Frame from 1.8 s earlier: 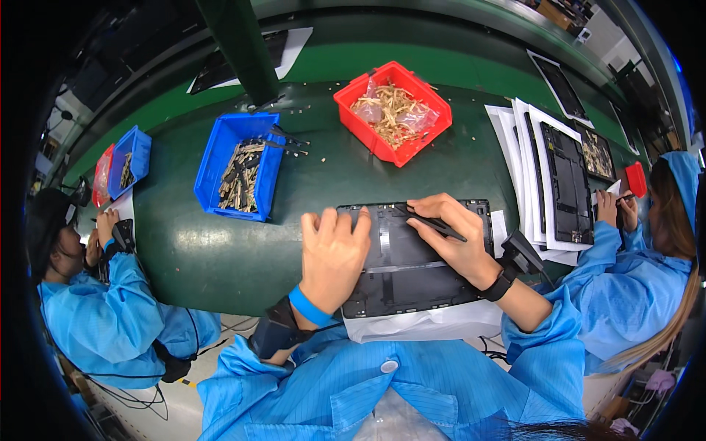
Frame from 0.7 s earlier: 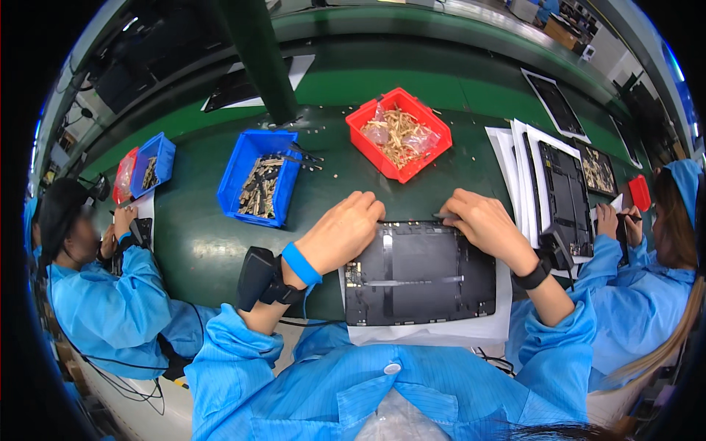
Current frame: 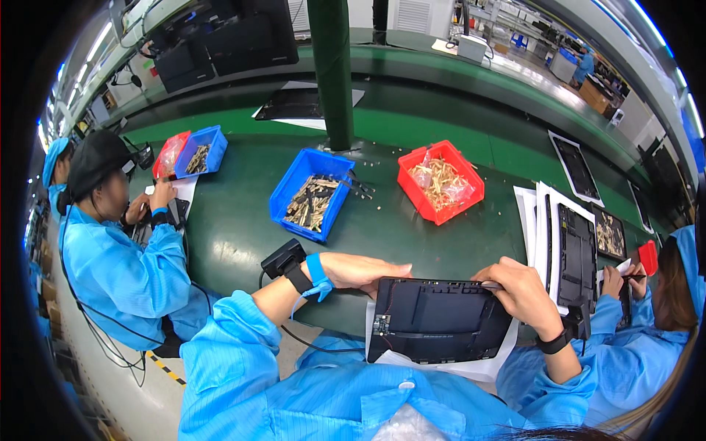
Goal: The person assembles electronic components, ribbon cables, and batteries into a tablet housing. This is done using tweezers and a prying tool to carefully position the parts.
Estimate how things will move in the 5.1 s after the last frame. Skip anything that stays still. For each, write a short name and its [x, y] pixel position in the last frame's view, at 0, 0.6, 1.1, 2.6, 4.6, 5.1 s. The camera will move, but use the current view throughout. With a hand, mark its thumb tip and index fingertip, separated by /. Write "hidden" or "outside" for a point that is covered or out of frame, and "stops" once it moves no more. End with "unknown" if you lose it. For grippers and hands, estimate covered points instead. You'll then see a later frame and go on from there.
black tablet housing: [439, 320] [437, 317] [430, 304] [379, 104] stops
white protective sheet: [441, 367] [434, 263] [429, 238] [381, 131] stops
black tweezers: [489, 284] [494, 282] [510, 288] [510, 210] [408, 202] [416, 206]
thin ribbon cable strip: hidden hidden hidden [327, 173] [366, 215] [375, 216]
left hand: [411, 271]/[416, 288] [400, 255]/[406, 263] [378, 241]/[390, 217] [314, 181]/[313, 177] [347, 222]/[359, 214] [355, 226]/[368, 219]
right hand: [492, 288]/[483, 278] [495, 290]/[489, 277] [493, 291]/[491, 265] [482, 206]/[476, 199] [371, 215]/[371, 220] [378, 220]/[380, 223]

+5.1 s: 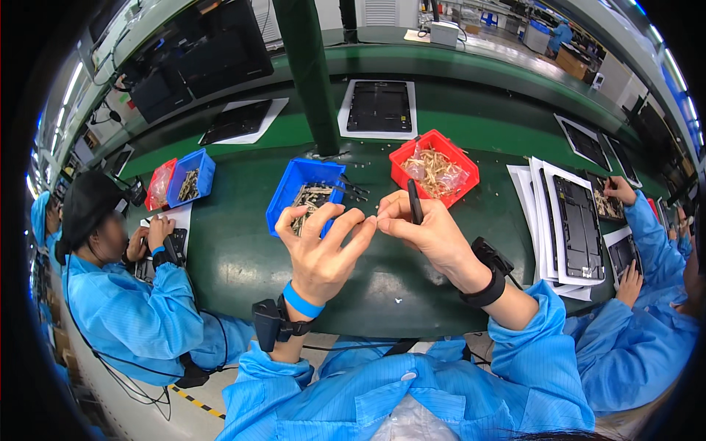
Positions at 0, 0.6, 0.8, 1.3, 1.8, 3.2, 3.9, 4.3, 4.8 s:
black tweezers: [415, 203] [407, 220] [410, 229] [411, 287] [427, 271] [449, 231] [461, 218] [437, 234] [448, 242]
thin ribbon cable strip: [376, 219] [380, 227] [381, 227] [392, 218] [396, 230] [414, 226] [415, 227] [407, 219] [415, 225]
left hand: [357, 232]/[369, 224] [368, 236]/[372, 227] [371, 237]/[375, 225] [391, 238]/[395, 239] [397, 246]/[395, 245] [406, 235]/[405, 237] [413, 238]/[416, 241] [408, 236]/[408, 232] [408, 240]/[414, 223]
right hand: [379, 223]/[382, 225] [388, 233]/[390, 226] [389, 236]/[395, 226] [412, 255]/[407, 240] [422, 250]/[416, 239] [430, 235]/[420, 224] [442, 228]/[446, 215] [414, 227]/[411, 210] [417, 227]/[419, 215]

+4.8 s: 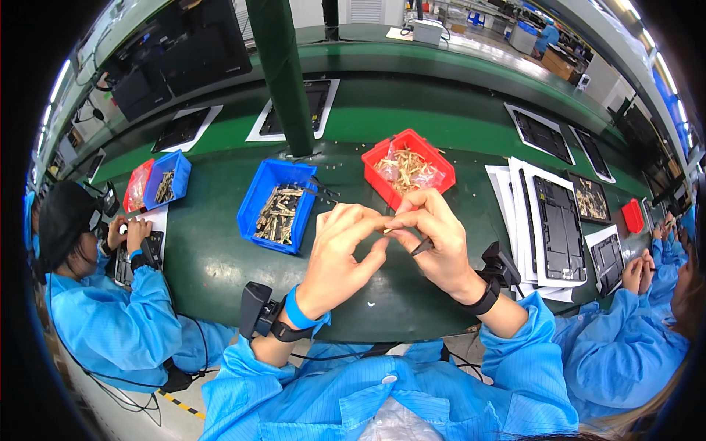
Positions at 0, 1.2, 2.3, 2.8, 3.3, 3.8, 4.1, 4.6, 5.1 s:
black tweezers: [421, 246] [418, 232] [422, 247] [430, 145] [466, 290] [491, 293] [546, 289] [553, 287] [545, 293]
thin ribbon cable strip: [387, 228] [382, 230] [396, 282] [396, 231] [431, 237] [462, 243] [532, 234] [544, 243] [534, 248]
white protective sheet: [538, 150] [538, 150] [538, 150] [538, 150] [538, 150] [538, 150] [538, 150] [538, 150] [531, 133]
left hand: [380, 244]/[386, 227] [370, 239]/[370, 230] [392, 260]/[389, 266] [375, 229]/[375, 229] [417, 236]/[419, 235] [447, 241]/[449, 243] [503, 159]/[501, 153] [464, 116]/[454, 116] [468, 126]/[463, 128]
right hand: [390, 230]/[391, 219] [383, 238]/[392, 227] [398, 270]/[398, 250] [427, 150]/[436, 145] [441, 281]/[449, 267] [466, 279]/[478, 273] [520, 267]/[542, 266] [534, 269]/[556, 271] [528, 273]/[553, 272]

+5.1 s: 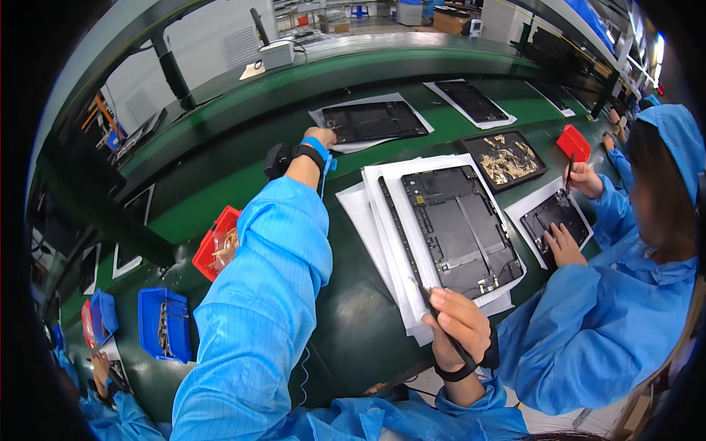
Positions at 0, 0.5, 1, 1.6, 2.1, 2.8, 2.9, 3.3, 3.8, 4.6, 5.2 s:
black tweezers: [447, 330] [510, 335] [448, 355] [309, 323] [307, 326] [310, 323] [318, 327] [316, 334] [318, 318] [316, 328] [330, 322]
thin ribbon cable strip: [415, 281] [397, 299] [372, 323] [275, 334] [273, 334] [278, 332] [285, 333] [286, 333] [288, 332] [290, 331] [297, 331]
black tablet housing: [373, 120] [374, 121] [309, 376] [328, 369] stops
white protective sheet: [364, 143] [397, 151] [274, 339] [260, 329] stops
left hand: [350, 144]/[347, 148] [336, 105]/[342, 110] [265, 414]/[263, 389] [279, 364]/[274, 348] [279, 362]/[266, 345] [276, 359]/[277, 338] [276, 359]/[279, 337] [274, 359]/[280, 338] [274, 358]/[281, 338] [277, 359]/[286, 336] [280, 359]/[290, 337]
right hand: [421, 309]/[446, 305] [486, 299]/[502, 304] [416, 348]/[429, 342] [294, 332]/[295, 327] [291, 334]/[291, 326] [294, 335]/[294, 325] [301, 335]/[301, 325] [301, 340]/[301, 332] [298, 327]/[300, 320] [301, 334]/[298, 327] [310, 331]/[311, 320]

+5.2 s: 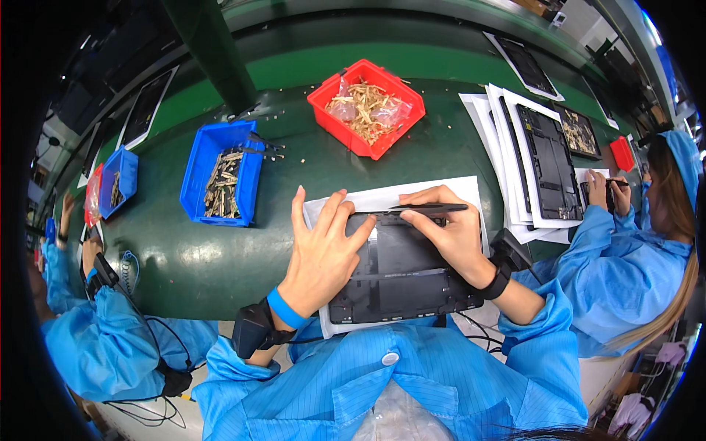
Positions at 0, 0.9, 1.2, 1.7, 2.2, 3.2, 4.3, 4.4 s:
black tweezers: [431, 208] [429, 212] [428, 212] [420, 234] [415, 247] [425, 229] stops
left hand: [346, 248]/[370, 221] [346, 247]/[374, 218] [350, 247]/[376, 219] [360, 226]/[377, 207] [385, 213]/[389, 209] [379, 204]/[379, 200] stops
right hand: [403, 215]/[407, 203] [404, 214]/[407, 206] [404, 214]/[407, 205] [403, 232]/[407, 225] [404, 252]/[405, 247] [402, 223]/[411, 217] stops

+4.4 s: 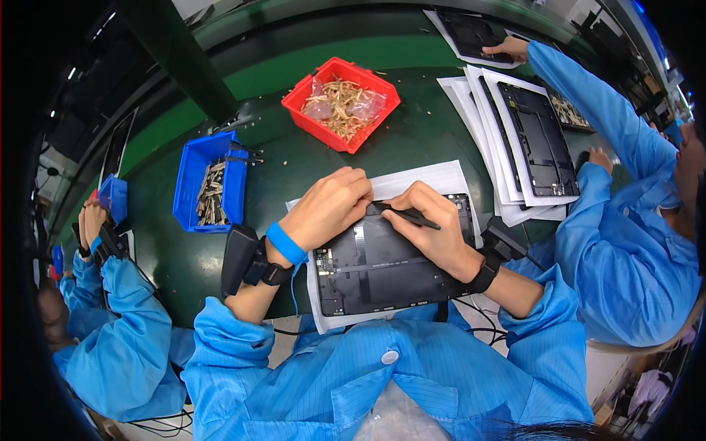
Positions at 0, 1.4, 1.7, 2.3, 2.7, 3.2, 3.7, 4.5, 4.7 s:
black tweezers: [410, 217] [394, 239] [398, 237] [435, 192] [424, 191] [416, 196] [412, 203] [412, 206] [417, 201]
left hand: [365, 202]/[363, 197] [351, 238]/[365, 213] [357, 234]/[373, 207] [355, 238]/[375, 207] [356, 238]/[375, 207] [356, 242]/[372, 212] [356, 242]/[372, 212] [365, 204]/[363, 201] [367, 204]/[365, 201]
right hand: [389, 214]/[397, 207] [405, 233]/[381, 209] [407, 232]/[386, 206] [423, 181]/[415, 196] [401, 202]/[402, 189] [394, 204]/[392, 195] [391, 210]/[394, 197] [390, 211]/[394, 199] [393, 208]/[399, 196]

